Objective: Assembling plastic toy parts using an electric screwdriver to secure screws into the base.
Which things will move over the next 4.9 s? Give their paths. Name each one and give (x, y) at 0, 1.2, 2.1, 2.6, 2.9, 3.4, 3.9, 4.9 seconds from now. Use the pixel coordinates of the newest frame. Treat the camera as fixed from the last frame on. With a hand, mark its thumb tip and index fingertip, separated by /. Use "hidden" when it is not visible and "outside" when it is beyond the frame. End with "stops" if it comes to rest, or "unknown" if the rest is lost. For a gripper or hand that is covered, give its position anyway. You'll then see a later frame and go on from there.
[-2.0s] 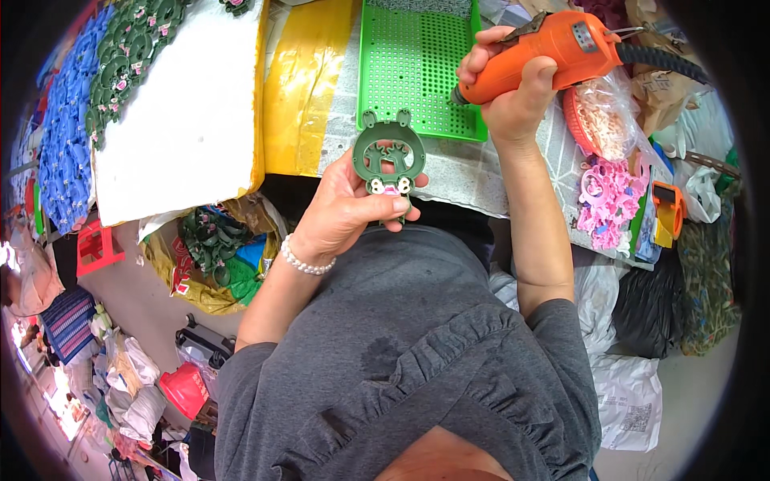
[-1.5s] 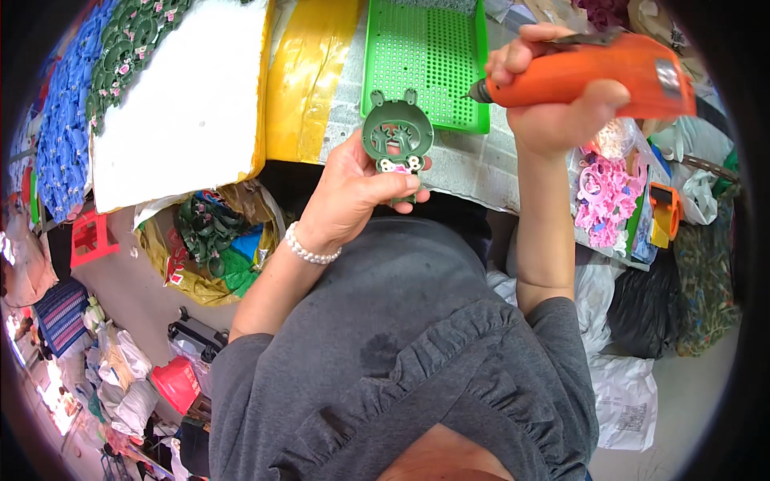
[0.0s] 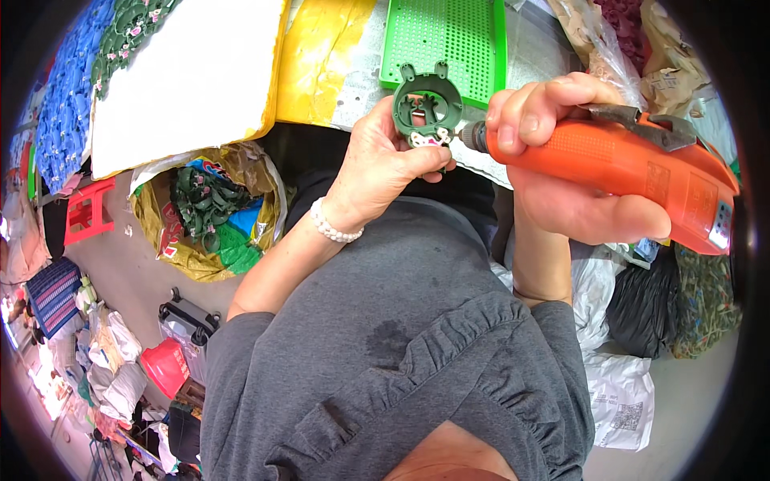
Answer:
orange electric screwdriver: (608, 162) (591, 167) (588, 75) (571, 60) (568, 56) (622, 115) (590, 183) (584, 183)
dark green plastic toy shell: (427, 112) (424, 117) (413, 117) (418, 120) (421, 123) (436, 122) (440, 117) (463, 119)
left hand: (450, 152)/(438, 121) (450, 156)/(437, 125) (438, 152)/(427, 114) (439, 152)/(425, 110) (441, 154)/(426, 113) (445, 156)/(441, 123) (460, 149)/(448, 125) (462, 151)/(458, 126)
right hand: (664, 255)/(570, 79) (639, 257)/(542, 84) (622, 104)/(535, 31) (590, 73)/(519, 28) (583, 62)/(517, 25) (673, 188)/(590, 43) (645, 285)/(566, 103) (620, 282)/(545, 102)

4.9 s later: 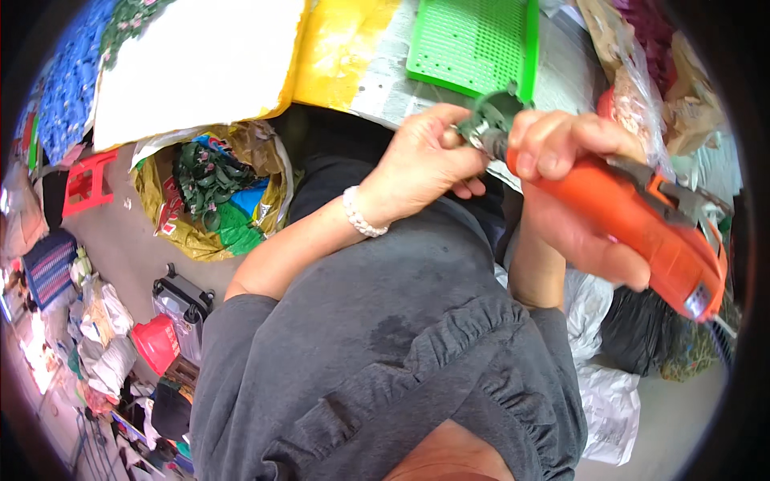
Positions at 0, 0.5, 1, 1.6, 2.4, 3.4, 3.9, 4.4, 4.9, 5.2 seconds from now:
orange electric screwdriver: (614, 214) (618, 221) (615, 176) (622, 179) (655, 160) (604, 88) (638, 122) (643, 204) (639, 208) (637, 210)
dark green plastic toy shell: (491, 123) (420, 111) hidden hidden hidden hidden hidden hidden hidden hidden
dark green plastic toy shell: hidden outside outside outside outside (457, 125) (458, 114) (465, 110) (470, 109) (473, 109)
left hand: (487, 156)/(483, 129) (420, 151)/(406, 114) (201, 176)/(158, 204) outside outside (458, 150)/(460, 124) (459, 144)/(459, 116) (470, 139)/(460, 115) (475, 140)/(467, 117) (478, 141)/(469, 113)
right hand: (629, 312)/(592, 130) (651, 316)/(629, 143) (647, 252)/(585, 103) (632, 215)/(578, 115) (669, 191)/(608, 87) (613, 95)/(560, 45) (665, 167)/(605, 63) (661, 288)/(625, 122) unknown

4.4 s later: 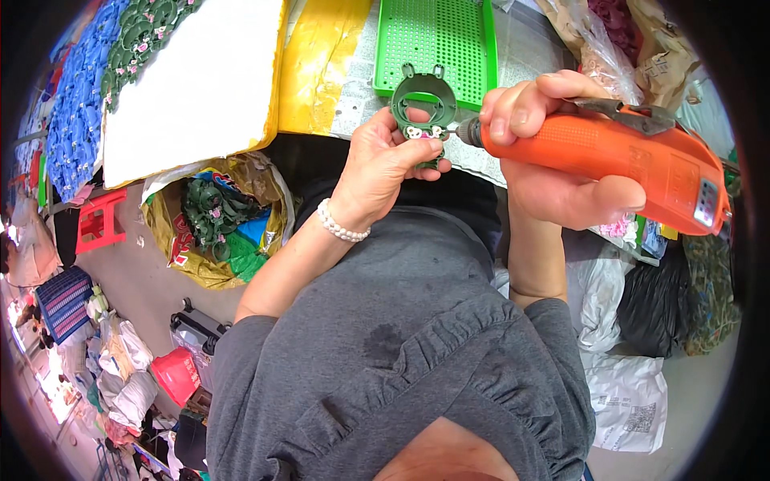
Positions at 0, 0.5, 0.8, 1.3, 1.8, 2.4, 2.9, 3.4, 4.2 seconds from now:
orange electric screwdriver: (599, 152) (596, 156) (593, 159) (589, 76) (547, 52) (573, 64) (588, 139) (580, 138) (603, 141)
dark green plastic toy shell: (423, 113) (428, 112) (429, 110) (407, 99) (410, 109) (415, 109) (435, 103) (444, 106) (273, 125)
left hand: (437, 140)/(426, 120) (442, 140)/(433, 121) (444, 140)/(433, 116) (426, 127)/(415, 104) (421, 139)/(419, 112) (427, 134)/(421, 113) (448, 130)/(443, 114) (457, 138)/(449, 121) (311, 147)/(288, 122)

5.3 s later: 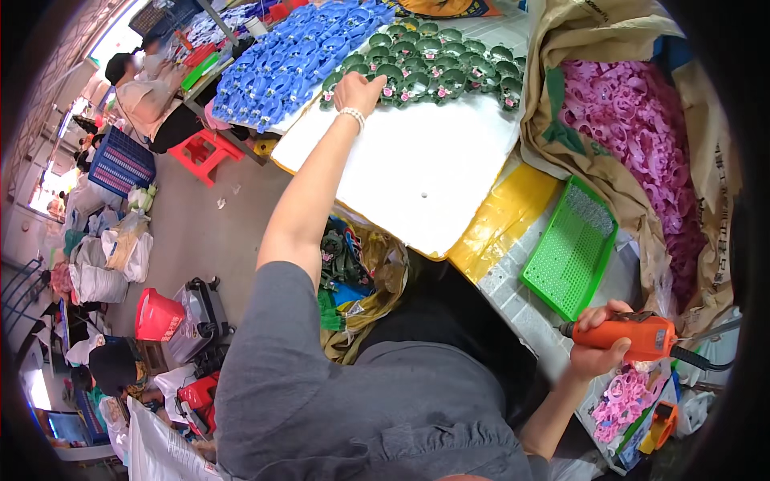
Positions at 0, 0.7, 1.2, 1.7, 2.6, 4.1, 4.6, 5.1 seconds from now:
orange electric screwdriver: (621, 334) (622, 328) (623, 336) (638, 297) (626, 305) (617, 350) stops
dark green plastic toy shell: hidden (373, 88) (405, 113) (488, 257) (516, 299) (531, 307) stops
left hand: (385, 83)/(366, 88) (376, 86)/(369, 92) (395, 110)/(392, 114) (477, 267)/(504, 257) (513, 318)/(523, 300) (527, 329)/(530, 311) stops
right hand: (629, 348)/(615, 301) (627, 339)/(613, 296) (628, 348)/(614, 303) (638, 299)/(621, 269) (627, 308)/(610, 276) (629, 389)/(607, 303) (622, 376)/(598, 299) (626, 389)/(601, 309)

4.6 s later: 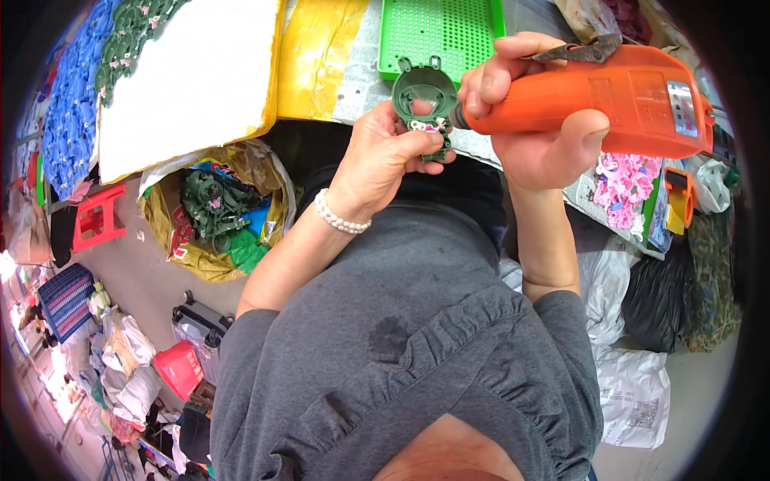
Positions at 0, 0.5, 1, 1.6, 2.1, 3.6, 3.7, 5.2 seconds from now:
orange electric screwdriver: (584, 99) (588, 107) (569, 26) (552, 13) (578, 23) (577, 112) (577, 112) (561, 120)
left hand: (439, 134)/(431, 112) (437, 132)/(434, 111) (425, 142)/(421, 115) (432, 144)/(428, 112) (436, 141)/(432, 121) (444, 134)/(442, 116) (445, 134)/(443, 116) (450, 139)/(443, 122)
right hand: (628, 157)/(505, 39) (646, 181)/(518, 47) (576, 13)/outside outside (598, 15)/outside (659, 190)/(522, 37) (659, 190)/(522, 37) (620, 181)/(491, 65)

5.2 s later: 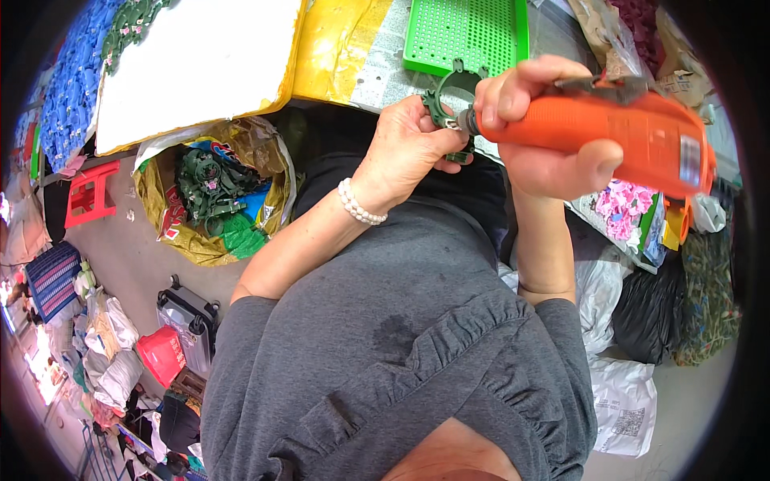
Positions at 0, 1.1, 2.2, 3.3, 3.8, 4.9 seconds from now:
orange electric screwdriver: (592, 126) (611, 110) (596, 56) (609, 63) (620, 74) (618, 72)
dark green plastic toy shell: (457, 106) (175, 168) hidden hidden hidden hidden
dark green plastic toy shell: hidden hidden (118, 44) (240, 22) (342, 28) (400, 40)
left hand: (471, 135)/(464, 117) (198, 170)/(157, 176) (158, 18)/(142, 34) (258, 43)/(244, 17) (386, 67)/(359, 21) (418, 70)/(387, 20)
right hand: (639, 189)/(533, 66) (656, 145)/(581, 52) (614, 60)/(557, 19) (630, 71)/(561, 17) (648, 84)/(570, 19) (644, 81)/(567, 21)

